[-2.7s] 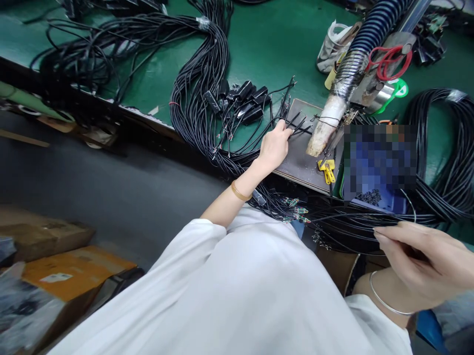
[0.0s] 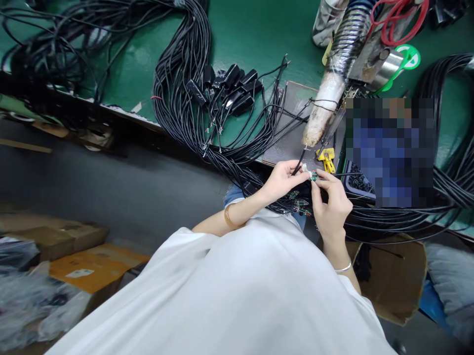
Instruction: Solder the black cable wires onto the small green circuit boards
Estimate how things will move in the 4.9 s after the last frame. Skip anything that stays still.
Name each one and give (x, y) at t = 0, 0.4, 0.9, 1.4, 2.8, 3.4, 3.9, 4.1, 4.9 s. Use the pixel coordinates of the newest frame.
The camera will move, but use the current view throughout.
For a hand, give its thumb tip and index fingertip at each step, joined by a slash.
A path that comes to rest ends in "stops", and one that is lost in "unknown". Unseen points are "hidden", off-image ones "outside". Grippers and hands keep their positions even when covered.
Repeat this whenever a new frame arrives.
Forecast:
small green circuit board with lead: (314, 177) (321, 173) (314, 177) (341, 169) (319, 163) (321, 157) (321, 159) (321, 159) (326, 184)
black cable with stripped end: (298, 166) (304, 164) (298, 167) (297, 163) (306, 153) (307, 149) (308, 150) (309, 149) (304, 165)
thin silver solder wire: hidden hidden hidden hidden (368, 162) (378, 169) (379, 168) (381, 165) (393, 178)
left hand: (317, 175)/(308, 175) (314, 174)/(313, 174) (317, 180)/(308, 181) (308, 172)/(305, 173) (313, 165)/(304, 171) (312, 160)/(306, 166) (312, 161)/(306, 168) (312, 161)/(307, 167) (305, 167)/(314, 169)
right hand: (315, 186)/(314, 184) (324, 179)/(324, 179) (316, 186)/(315, 184) (337, 178)/(339, 178) (320, 173)/(321, 176) (321, 169)/(322, 172) (321, 167)/(322, 170) (321, 168)/(323, 171) (332, 185)/(336, 189)

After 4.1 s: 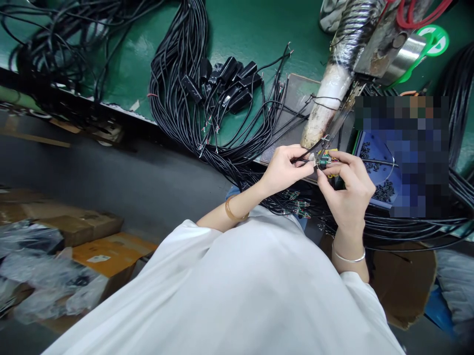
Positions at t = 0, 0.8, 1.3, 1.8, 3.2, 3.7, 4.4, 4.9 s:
small green circuit board with lead: (324, 161) (326, 189) (319, 184) (311, 185) (314, 174) (317, 172) (322, 163) (324, 160)
black cable with stripped end: (309, 151) (302, 169) (308, 171) (295, 181) (296, 171) (300, 169) (305, 162) (304, 159)
thin silver solder wire: (390, 173) (403, 190) (392, 187) (376, 193) (384, 185) (370, 169) (379, 167) (381, 164)
left hand: (312, 164)/(306, 171) (303, 172)/(314, 174) (318, 172)/(309, 181) (306, 186)/(303, 187) (308, 172)/(304, 178) (310, 172)/(306, 177) (316, 165)/(313, 169) (315, 162)/(312, 166)
right hand: (321, 173)/(323, 176) (332, 192)/(337, 197) (328, 183)/(331, 187) (319, 182)/(322, 184) (333, 190)/(339, 173) (320, 181)/(322, 181) (323, 176)/(326, 178) (323, 174)/(325, 176)

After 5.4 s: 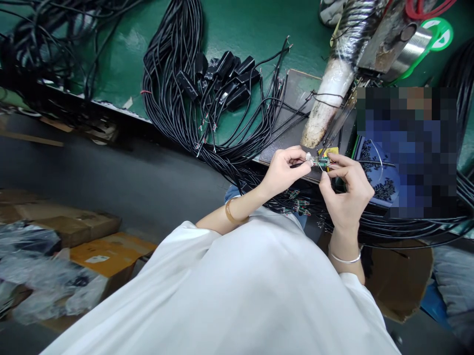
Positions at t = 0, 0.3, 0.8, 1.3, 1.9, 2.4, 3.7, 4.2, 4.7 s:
small green circuit board with lead: (323, 163) (325, 160) (324, 163) (322, 163) (324, 162) (320, 172) (324, 194) (323, 182) (324, 184)
black cable with stripped end: (304, 161) (304, 159) (304, 162) (303, 161) (304, 160) (303, 170) hidden hidden hidden
black cable with stripped end: hidden hidden hidden hidden hidden hidden (294, 169) (304, 172) (305, 179)
thin silver solder wire: (381, 165) (385, 164) (381, 163) (376, 162) (380, 161) (386, 171) (390, 179) stops
left hand: (312, 164)/(310, 169) (313, 163)/(315, 166) (313, 164)/(314, 168) (314, 164)/(313, 168) (313, 163)/(311, 168) (317, 175)/(314, 180) (304, 175)/(304, 180) (315, 182)/(317, 171) (316, 182)/(311, 188)
right hand: (324, 174)/(327, 177) (324, 172)/(326, 175) (321, 172)/(324, 176) (321, 173)/(324, 178) (322, 174)/(325, 179) (327, 174)/(329, 174) (331, 188)/(334, 190) (329, 176)/(332, 178) (333, 179)/(331, 178)

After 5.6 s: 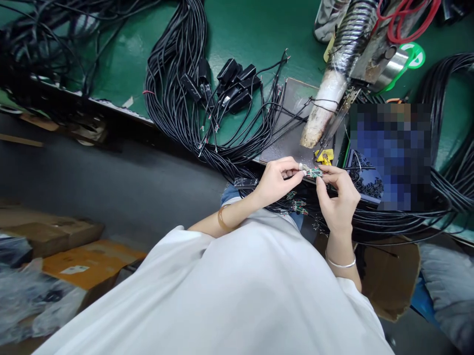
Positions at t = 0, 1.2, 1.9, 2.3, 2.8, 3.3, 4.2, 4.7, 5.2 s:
small green circuit board with lead: (315, 173) (321, 161) (320, 166) (321, 164) (320, 165) (322, 163) (323, 164) (321, 164) (326, 179)
black cable with stripped end: (298, 171) (303, 160) (303, 164) (304, 161) (303, 162) (305, 159) (305, 162) (304, 161) (305, 173)
thin silver solder wire: (359, 166) (365, 157) (363, 158) (363, 159) (362, 158) (365, 155) (365, 155) (362, 157) (384, 177)
left hand: (306, 173)/(304, 176) (311, 160)/(309, 167) (311, 164)/(308, 170) (312, 164)/(310, 168) (310, 164)/(306, 170) (312, 163)/(306, 170) (316, 164)/(309, 172) (314, 163)/(309, 171) (314, 178)/(313, 176)
right hand: (320, 180)/(320, 185) (323, 172)/(326, 176) (322, 175)/(326, 180) (322, 171)/(325, 176) (321, 173)/(325, 178) (321, 171)/(325, 176) (322, 170)/(324, 175) (318, 174)/(321, 179) (328, 186)/(330, 187)

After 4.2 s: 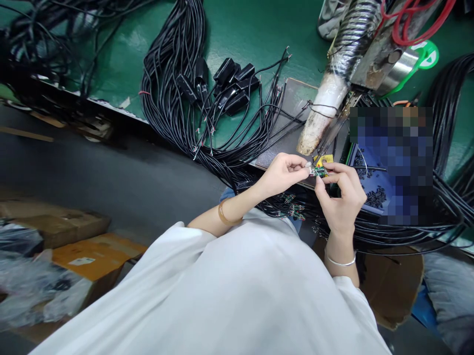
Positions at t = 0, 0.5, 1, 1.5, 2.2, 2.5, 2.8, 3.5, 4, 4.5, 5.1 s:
small green circuit board with lead: (320, 173) (318, 172) (323, 188) (315, 210) (323, 183) (320, 183) (321, 180) stops
black cable with stripped end: (301, 169) (300, 168) (301, 181) (294, 209) (301, 187) stops
thin silver solder wire: (365, 166) (362, 167) (385, 191) (382, 198) (351, 141) (380, 151) (374, 143) (348, 152) (344, 151) (342, 156) (350, 170)
left hand: (313, 172)/(306, 179) (311, 171)/(306, 178) (310, 187)/(310, 184) (305, 218)/(301, 211) (312, 191)/(303, 196) (308, 191)/(302, 194) (307, 190)/(304, 190) (310, 189)/(299, 192) (310, 189)/(298, 193) (309, 189)/(298, 196) (308, 190)/(296, 197)
right hand: (319, 179)/(321, 184) (315, 182)/(318, 188) (325, 196)/(326, 197) (323, 208)/(328, 209) (315, 196)/(313, 192) (380, 186)/(378, 185) (370, 177)/(373, 177) (330, 192)/(330, 191) (320, 191)/(318, 191) (316, 192)/(315, 185) (314, 191)/(313, 189)

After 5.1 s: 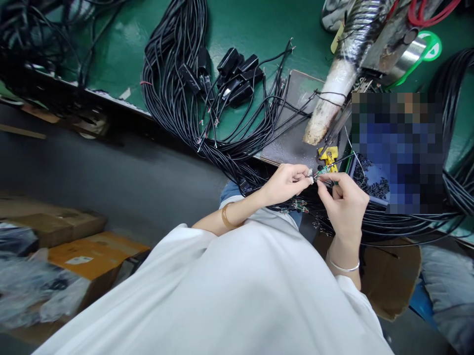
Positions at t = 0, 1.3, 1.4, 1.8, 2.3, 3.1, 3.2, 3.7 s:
small green circuit board with lead: (324, 171) (318, 168) (319, 165) (323, 158) (322, 161) (323, 160) (322, 160) (326, 159)
black cable with stripped end: (306, 177) (302, 165) (304, 162) (306, 155) (306, 159) stops
thin silver solder wire: (358, 160) (346, 153) (347, 152) (348, 146) stops
left hand: (314, 181)/(302, 188) (315, 171)/(304, 177) (316, 167)/(306, 172) (319, 160)/(313, 164) (318, 163)/(312, 168) (314, 162)/(316, 162) stops
right hand: (321, 182)/(320, 179) (324, 178)/(324, 178) (322, 176)/(323, 177) (326, 171)/(327, 173) (326, 174)/(327, 178) (325, 170)/(325, 172) stops

